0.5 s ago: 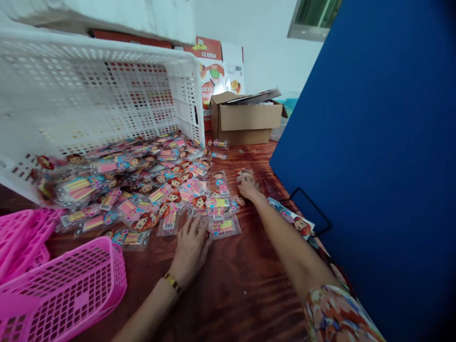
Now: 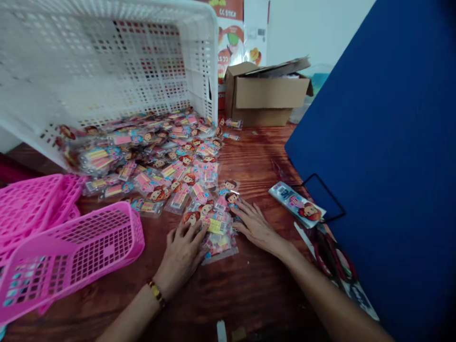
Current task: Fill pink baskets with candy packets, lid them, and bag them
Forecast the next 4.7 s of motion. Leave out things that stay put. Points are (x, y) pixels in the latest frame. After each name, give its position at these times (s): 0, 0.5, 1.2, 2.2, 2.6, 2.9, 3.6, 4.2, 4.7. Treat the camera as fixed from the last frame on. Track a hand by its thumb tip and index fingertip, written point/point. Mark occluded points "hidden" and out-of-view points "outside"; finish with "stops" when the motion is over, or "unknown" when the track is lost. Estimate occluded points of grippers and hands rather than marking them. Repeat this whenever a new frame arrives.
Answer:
stack of doll-print candy packets: (228, 197) (239, 217) (238, 214) (221, 200) (246, 221) (219, 204) (242, 195) (228, 192) (251, 205)
red-haired doll packet with yellow candy: (212, 249) (206, 270) stops
left hand: (204, 247)/(209, 228) (205, 231)/(206, 220) (193, 207)/(195, 200) unknown
right hand: (235, 222)/(230, 209) (247, 219)/(253, 215) (239, 216)/(245, 208) (217, 206)/(222, 198) (242, 221)/(245, 214) (230, 210)/(225, 200) (243, 203)/(244, 193) (219, 192)/(226, 185) (242, 204)/(244, 196)

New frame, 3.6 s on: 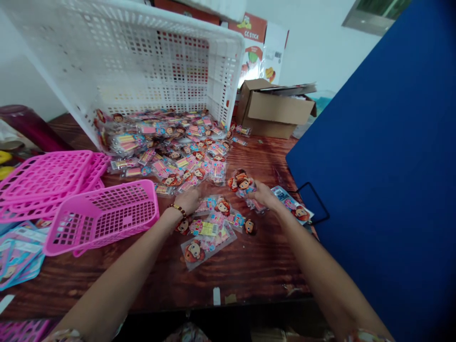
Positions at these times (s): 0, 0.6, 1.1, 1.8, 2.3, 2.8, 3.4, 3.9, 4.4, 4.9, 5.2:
stack of doll-print candy packets: (246, 188) (237, 181) (255, 191) (264, 201) (241, 192) (204, 221) (216, 228) (209, 244) (185, 253) (197, 255) (199, 249)
dark-haired doll candy packet: (240, 222) (240, 222) (240, 222) (238, 217) (230, 190) hidden hidden hidden hidden hidden hidden
left hand: (199, 198)/(202, 198) (219, 194)/(219, 196) (216, 185)/(210, 188) (237, 213)/(237, 207) (228, 192)/(229, 196) (183, 225)/(184, 218) (183, 254)/(182, 249) (177, 247)/(184, 242) (177, 257)/(186, 232) (193, 265)/(200, 227) (188, 259)/(198, 230)
right hand: (246, 197)/(247, 189) (230, 181)/(234, 177) (248, 193)/(249, 188) (261, 202)/(264, 194) (239, 188)/(240, 183) (197, 226)/(200, 213) (211, 236)/(201, 217) (212, 249)/(207, 233) (192, 265)/(190, 239) (206, 258)/(200, 237) (220, 242)/(219, 222)

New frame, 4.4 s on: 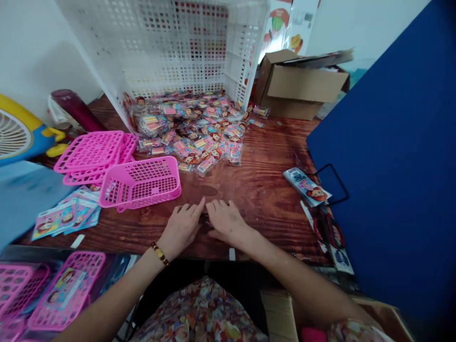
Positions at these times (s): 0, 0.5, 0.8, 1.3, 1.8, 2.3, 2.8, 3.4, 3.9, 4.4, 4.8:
stack of doll-print candy packets: (206, 219) (216, 220) (218, 216) (209, 221) stops
bunch of red-haired doll candy packets: (234, 151) (234, 151) (234, 151) (234, 151) (237, 163) (239, 178) (237, 170) (236, 186) (244, 208) (239, 194) (234, 197)
left hand: (199, 221)/(206, 201) (213, 229)/(219, 198) (208, 224)/(216, 201) (199, 228)/(207, 214) stops
right hand: (212, 228)/(210, 208) (224, 224)/(219, 207) (237, 210)/(236, 195) (233, 172)/(230, 165) (241, 185)/(236, 175) (244, 179)/(242, 175) (239, 158)/(239, 159) (244, 185)/(240, 177) (253, 205)/(250, 203) (242, 203)/(244, 198) (241, 201)/(243, 195)

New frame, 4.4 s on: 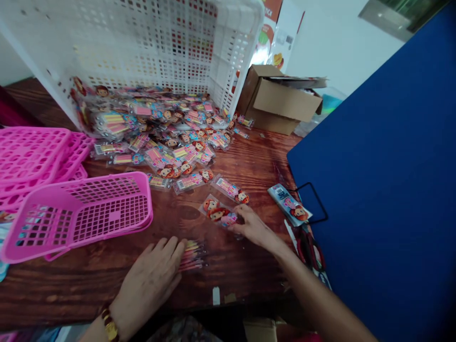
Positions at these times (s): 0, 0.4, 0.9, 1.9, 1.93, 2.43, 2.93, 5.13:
stack of doll-print candy packets: (187, 256) (187, 256) (189, 256) (189, 256) (189, 257) (188, 255) (196, 256) hidden
bunch of red-haired doll candy packets: (224, 217) (218, 219) (220, 228) (187, 194) (181, 194) (226, 200) (191, 204) hidden
left hand: (173, 266)/(185, 244) (171, 267)/(185, 245) (173, 267)/(187, 244) (176, 266)/(187, 243) (176, 266)/(187, 243) (175, 265)/(187, 243) (187, 262)/(194, 242) unknown
right hand: (228, 228)/(229, 221) (226, 224)/(229, 216) (229, 237)/(225, 227) (198, 201)/(189, 184) (195, 201)/(185, 183) (225, 210)/(222, 197) (199, 213)/(200, 197) (208, 146)/(213, 144)

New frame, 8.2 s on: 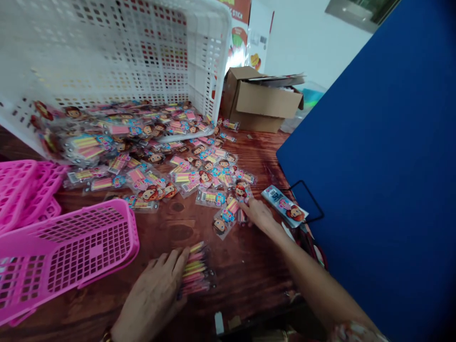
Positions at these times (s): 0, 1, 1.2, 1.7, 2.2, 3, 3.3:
small bunch of doll-print candy packets: (243, 200) (242, 218) (243, 219) (229, 209) (225, 203) (218, 207) (220, 210)
right hand: (239, 202)/(245, 208) (242, 212)/(254, 212) (240, 219)/(252, 215) (222, 215)/(221, 198) (220, 211)/(221, 199) (212, 214)/(217, 196) (218, 212)/(220, 198)

